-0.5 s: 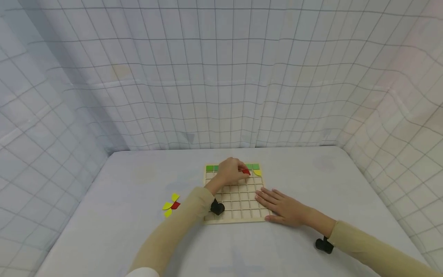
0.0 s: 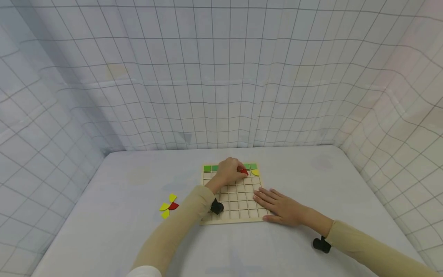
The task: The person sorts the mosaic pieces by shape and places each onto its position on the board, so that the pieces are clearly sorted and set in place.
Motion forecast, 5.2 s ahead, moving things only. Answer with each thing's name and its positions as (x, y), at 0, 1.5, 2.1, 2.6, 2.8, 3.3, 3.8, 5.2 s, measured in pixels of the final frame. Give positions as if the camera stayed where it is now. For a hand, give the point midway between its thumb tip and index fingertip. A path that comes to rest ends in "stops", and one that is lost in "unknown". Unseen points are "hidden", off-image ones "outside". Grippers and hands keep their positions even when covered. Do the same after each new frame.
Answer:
left hand: (238, 173) (239, 172) (237, 173) (224, 176) (217, 177) (201, 182) (186, 183) (164, 206)

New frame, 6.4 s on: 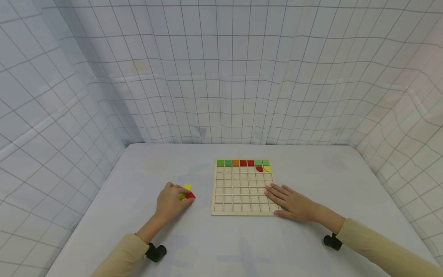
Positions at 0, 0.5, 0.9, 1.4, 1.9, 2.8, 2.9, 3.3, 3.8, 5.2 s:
red quarter-circle piece: (190, 195) (192, 193) (199, 191) (212, 187) (224, 184) (241, 178) (242, 177) (246, 169) (248, 166) (252, 168)
left hand: (185, 195) (187, 194) (194, 192) (207, 189) (219, 184) (236, 179) (237, 177) (241, 170) (243, 167) (246, 168)

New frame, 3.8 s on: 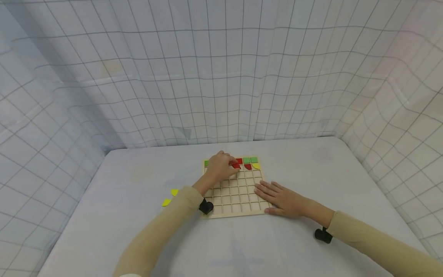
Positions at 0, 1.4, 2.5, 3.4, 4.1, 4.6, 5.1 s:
left hand: (231, 167) (234, 167) (232, 166) (210, 170) (186, 176) (173, 185) (167, 192)

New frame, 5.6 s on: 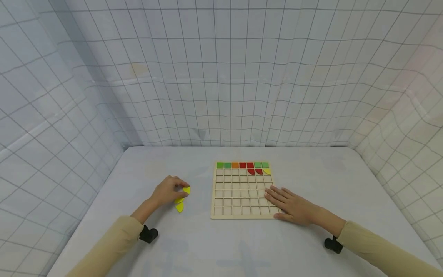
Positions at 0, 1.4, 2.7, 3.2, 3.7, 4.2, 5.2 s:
yellow quarter-circle piece: (187, 190) (189, 190) (197, 186) (210, 181) (224, 177) (232, 174) (243, 170)
left hand: (182, 191) (183, 190) (192, 187) (205, 183) (218, 178) (227, 175) (236, 170)

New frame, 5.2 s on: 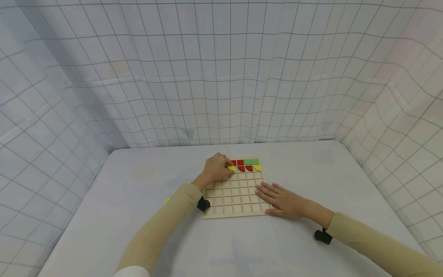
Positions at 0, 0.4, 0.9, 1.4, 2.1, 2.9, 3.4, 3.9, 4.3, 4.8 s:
left hand: (226, 169) (228, 170) (227, 168) (227, 169) (226, 168) (226, 171) (218, 166) (184, 169) (169, 176) (162, 191)

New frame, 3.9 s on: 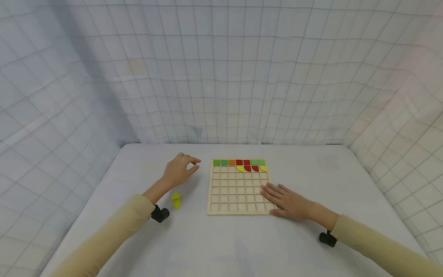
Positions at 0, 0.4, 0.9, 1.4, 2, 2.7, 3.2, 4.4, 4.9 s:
yellow quarter-circle piece: (176, 196) (176, 196) (176, 196) (175, 196) (177, 193) (177, 193) (178, 192) (182, 188) (184, 186)
left hand: (193, 165) (178, 171) (170, 185) (166, 195) (170, 190) (172, 193) (172, 193) (176, 189) (178, 187)

